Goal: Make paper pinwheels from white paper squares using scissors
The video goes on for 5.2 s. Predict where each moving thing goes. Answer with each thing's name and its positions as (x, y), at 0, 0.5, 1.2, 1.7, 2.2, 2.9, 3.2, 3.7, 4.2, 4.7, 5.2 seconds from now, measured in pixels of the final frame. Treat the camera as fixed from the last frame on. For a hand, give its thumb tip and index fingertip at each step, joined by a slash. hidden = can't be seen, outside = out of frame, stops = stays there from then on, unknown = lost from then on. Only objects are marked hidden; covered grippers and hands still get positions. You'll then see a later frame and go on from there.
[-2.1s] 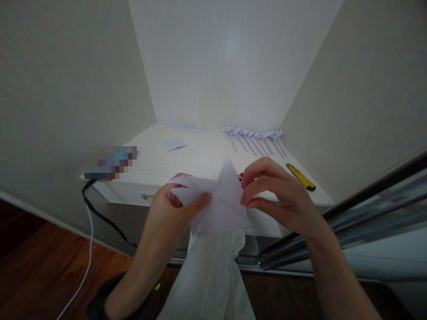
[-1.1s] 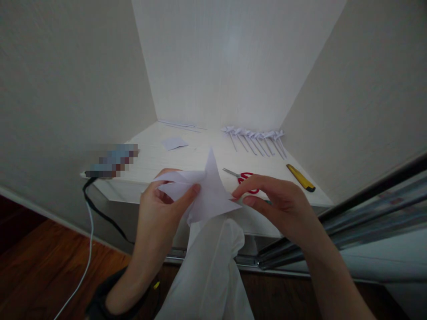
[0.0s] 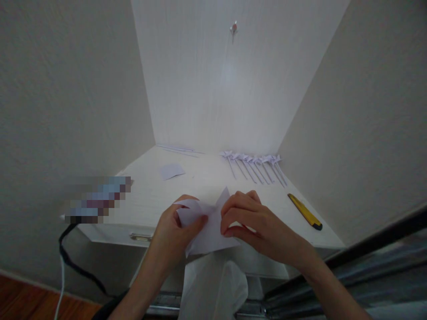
white paper pinwheel head: (209, 222) (207, 188) (202, 185) (195, 186) (193, 186) (178, 187) (172, 189) (169, 191) (178, 192) (190, 194) (191, 196)
left hand: (206, 215)/(201, 210) (207, 187)/(206, 183) (204, 182)/(200, 178) (198, 182)/(195, 177) (194, 183)/(192, 180) (178, 186)/(172, 183) (173, 189)/(169, 184) (169, 195)/(166, 189) (178, 195)/(174, 190) (186, 198)/(185, 195) (183, 198)/(183, 194)
right hand: (222, 230)/(224, 237) (211, 181)/(209, 186) (206, 181)/(206, 178) (202, 184)/(201, 177) (199, 185)/(198, 179) (173, 209)/(176, 202) (173, 206)/(168, 208) (181, 200)/(174, 202) (184, 207)/(184, 212) (194, 217)/(189, 220) (188, 229)/(186, 229)

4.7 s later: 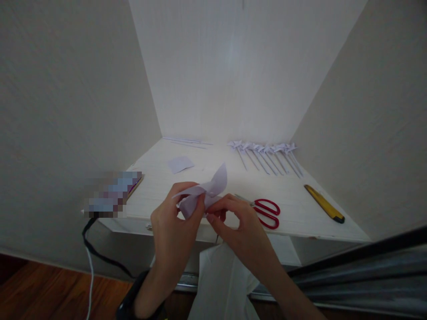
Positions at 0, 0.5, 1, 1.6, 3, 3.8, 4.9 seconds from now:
white paper pinwheel head: (206, 190) (207, 193) (204, 191) (204, 193) (204, 201) (205, 201) (165, 197)
left hand: (202, 195)/(200, 192) (199, 195)/(199, 191) (201, 191)/(198, 189) (199, 193)/(197, 190) (198, 213)/(202, 204) (207, 213)/(201, 203) (164, 201)/(151, 209)
right hand: (212, 214)/(207, 218) (206, 227)/(204, 228) (205, 223)/(203, 225) (207, 227)/(207, 234) (182, 225)/(181, 228) (211, 206)/(213, 206) (222, 180)/(225, 179)

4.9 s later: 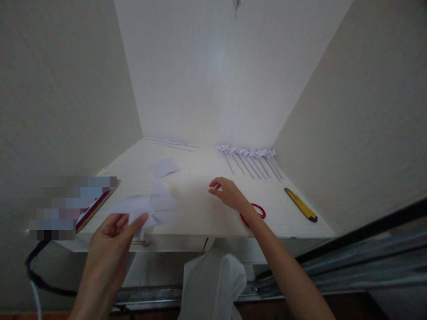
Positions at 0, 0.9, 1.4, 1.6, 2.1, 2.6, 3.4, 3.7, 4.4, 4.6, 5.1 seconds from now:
white paper pinwheel head: (151, 208) (181, 198) (190, 197) (193, 199) (192, 206) (189, 207) (190, 211) stops
yellow utility knife: (301, 205) (292, 196) (290, 215) stops
small toothpick-like pin: hidden hidden hidden (250, 184) (223, 212) (223, 212) (212, 206) (201, 214) (193, 226) (197, 224) (239, 208)
left hand: (150, 213)/(133, 224) (185, 201)/(172, 204) (191, 202)/(181, 198) (193, 202)/(184, 198) (192, 209)/(185, 197) (188, 212)/(179, 204) (187, 217)/(179, 208) (188, 219)/(181, 207) (184, 217)/(179, 214) (182, 218)/(179, 213) (181, 217)/(177, 214)
right hand: (213, 185)/(215, 184) (282, 186)/(284, 185) (272, 175)/(271, 171) (247, 182)/(250, 182) (223, 211)/(230, 210) (225, 203)/(231, 207) (212, 199)/(216, 200) (203, 212)/(209, 212) (192, 232)/(196, 244) (200, 227)/(204, 235) (241, 203)/(248, 207)

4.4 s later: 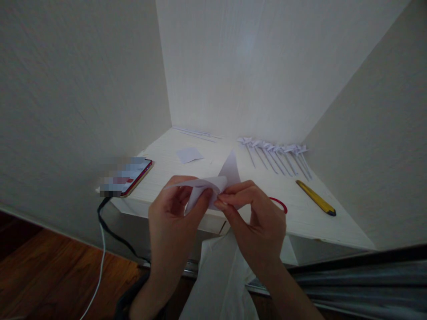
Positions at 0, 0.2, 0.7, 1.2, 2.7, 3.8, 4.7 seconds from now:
small toothpick-like pin: (219, 196) (223, 195) (264, 185) (248, 201) hidden (254, 188) (226, 199)
left hand: (211, 190)/(207, 185) (209, 190)/(206, 185) (207, 190)/(205, 186) (210, 188)/(203, 173) (222, 203)/(219, 197) (215, 198)/(211, 189) (213, 198)/(209, 191)
right hand: (217, 202)/(221, 210) (225, 198)/(228, 203) (266, 181)/(273, 183) (248, 204)/(246, 199) (227, 199)/(232, 202) (249, 187)/(242, 190) (234, 205)/(228, 206)

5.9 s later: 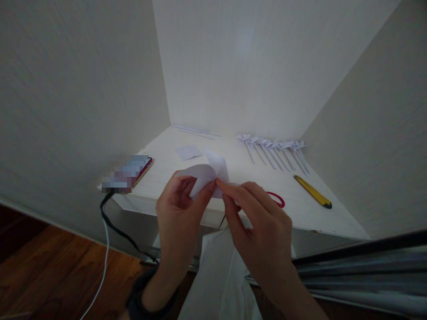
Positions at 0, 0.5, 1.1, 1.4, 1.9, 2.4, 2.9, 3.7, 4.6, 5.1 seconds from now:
white paper pinwheel head: (210, 175) (218, 180) (219, 180) (219, 181) (224, 183) (221, 181) (216, 180) (234, 185) (232, 188) (236, 193)
left hand: (215, 182)/(207, 175) (213, 187)/(208, 184) (215, 187)/(208, 184) (215, 189)/(209, 185) (214, 196)/(216, 186) (213, 194)/(216, 187) (211, 186)/(212, 182) (223, 192)/(223, 186) (225, 190)/(218, 181) (230, 194)/(213, 175)
right hand: (226, 196)/(215, 184) (229, 192)/(238, 191) (228, 193)/(235, 197) (229, 192)/(234, 199) (232, 193)/(232, 197) (232, 188)/(232, 192) (228, 187)/(226, 194) (240, 193)/(238, 205) (237, 200)/(233, 213) (242, 206)/(234, 219)

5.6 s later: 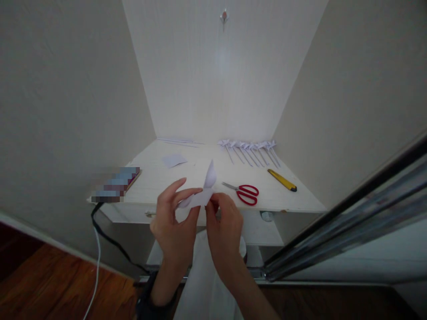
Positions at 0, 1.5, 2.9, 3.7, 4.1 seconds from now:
white paper pinwheel head: (203, 194) (220, 121) (220, 109) (221, 72) (226, 74)
thin rolled white paper stick: (181, 145) (181, 145) (179, 144) (214, 126) (220, 129)
left hand: (198, 196)/(184, 180) (213, 124)/(198, 107) (196, 127)/(196, 127) (210, 77)/(213, 69) (214, 81)/(218, 71)
right hand: (212, 196)/(206, 204) (221, 126)/(218, 130) (219, 108)/(226, 109) (222, 72)/(234, 68) (227, 75)/(238, 70)

